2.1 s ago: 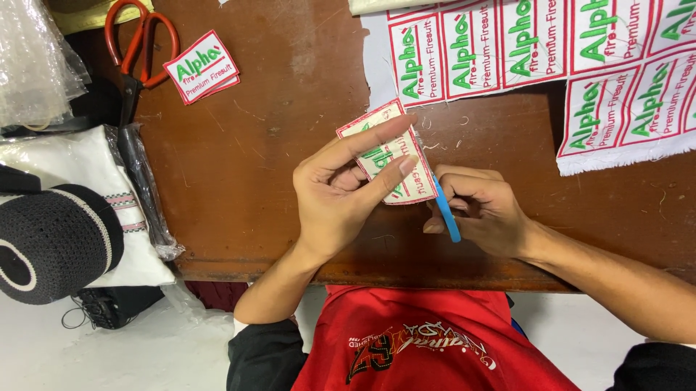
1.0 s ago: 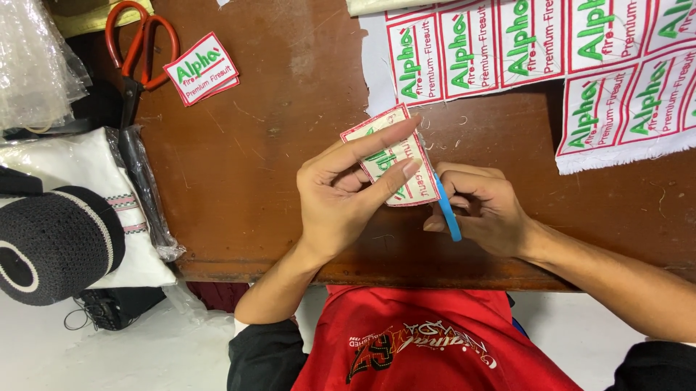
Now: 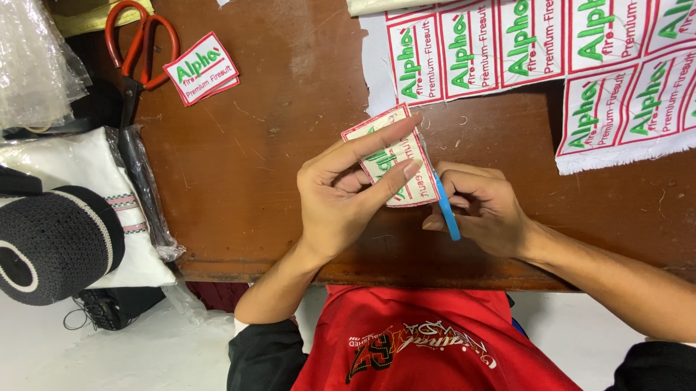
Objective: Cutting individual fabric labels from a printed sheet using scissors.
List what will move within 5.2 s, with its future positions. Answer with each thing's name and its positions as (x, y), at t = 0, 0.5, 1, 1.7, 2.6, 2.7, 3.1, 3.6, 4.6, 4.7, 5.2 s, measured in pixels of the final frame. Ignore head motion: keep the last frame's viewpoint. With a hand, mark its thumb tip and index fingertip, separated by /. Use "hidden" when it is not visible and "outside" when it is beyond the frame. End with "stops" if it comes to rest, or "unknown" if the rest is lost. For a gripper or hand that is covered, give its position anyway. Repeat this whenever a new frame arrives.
embroidered Alpha fabric label: (391, 155) (391, 155) (386, 153) (379, 149) (379, 149) (379, 149) (381, 151) (388, 153) stops
left hand: (416, 165)/(403, 123) (415, 167)/(403, 123) (409, 163)/(396, 119) (402, 156)/(387, 115) (403, 159)/(391, 116) (401, 159)/(390, 116) (405, 160)/(391, 117) (410, 163)/(397, 119) (416, 167)/(403, 122) stops

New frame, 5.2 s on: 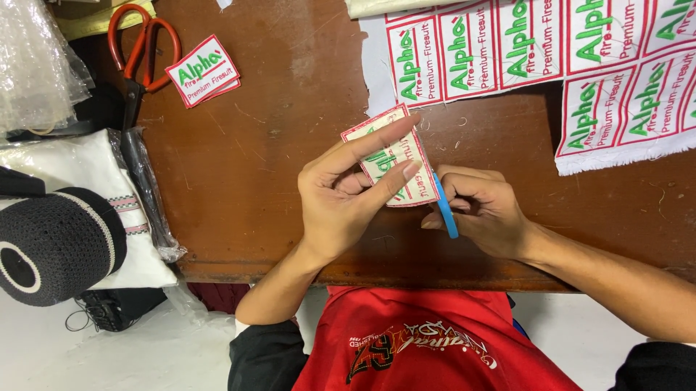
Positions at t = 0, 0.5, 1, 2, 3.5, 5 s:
embroidered Alpha fabric label: (391, 155) (393, 157) (396, 159) (401, 164) (404, 175) (400, 175)
left hand: (415, 168)/(402, 124) (417, 168)/(404, 124) (416, 173)/(397, 120) (420, 176)/(404, 124) (425, 181)/(410, 132) (422, 183)/(405, 130)
right hand: (418, 221)/(453, 221) (419, 221)/(458, 220) (418, 221)/(455, 223) (420, 218)/(470, 214) (419, 218)/(459, 218) (422, 216)/(461, 214)

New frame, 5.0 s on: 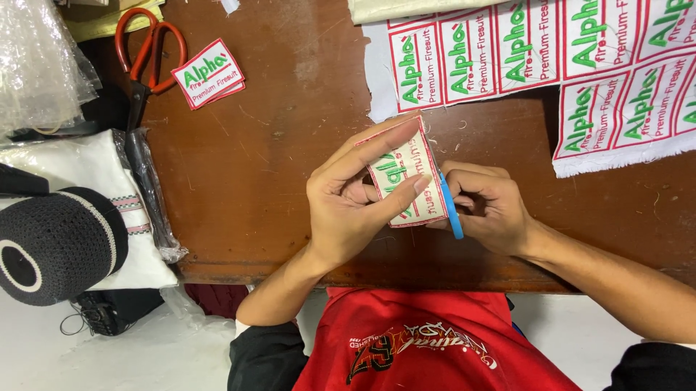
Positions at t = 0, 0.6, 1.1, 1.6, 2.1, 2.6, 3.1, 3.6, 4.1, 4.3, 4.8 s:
embroidered Alpha fabric label: (403, 174) (393, 179) (388, 181) (389, 185) (396, 192) (399, 189) (399, 189) (400, 191) (400, 190) (400, 191) (404, 197)
small blue-handled scissors: (445, 189) (442, 192) (438, 187) (436, 200) (441, 201) stops
left hand: (425, 182)/(409, 129) (405, 163)/(362, 96) (405, 159)/(393, 133) (401, 155)/(391, 134) (407, 161)/(397, 140) (407, 163)/(399, 145) (409, 166)/(402, 152) (410, 165)/(402, 149) (409, 165)/(403, 148) (410, 166)/(404, 148) (413, 172)/(409, 157)
right hand: (424, 216)/(462, 213) (421, 225)/(456, 223) (420, 220)/(439, 213) (412, 231)/(440, 228) (419, 226)/(450, 227) (420, 221)/(452, 222) (417, 224)/(447, 222) (417, 229)/(449, 224) stops

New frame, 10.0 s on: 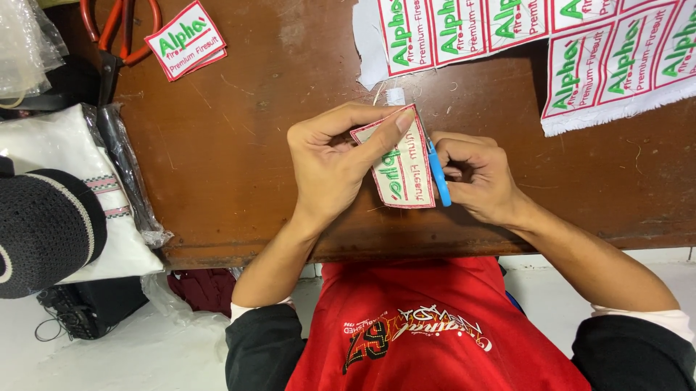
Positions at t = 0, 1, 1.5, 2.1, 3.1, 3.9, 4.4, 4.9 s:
embroidered Alpha fabric label: (397, 156) (403, 161) (382, 143) (387, 144) (390, 144) (391, 147) (392, 147) (387, 141)
left hand: (410, 124)/(405, 110) (416, 128)/(410, 114) (394, 113)/(385, 92) (397, 109)/(386, 85) (403, 110)/(388, 86) (404, 113)/(390, 89) (401, 118)/(392, 95) (396, 116)/(387, 93)

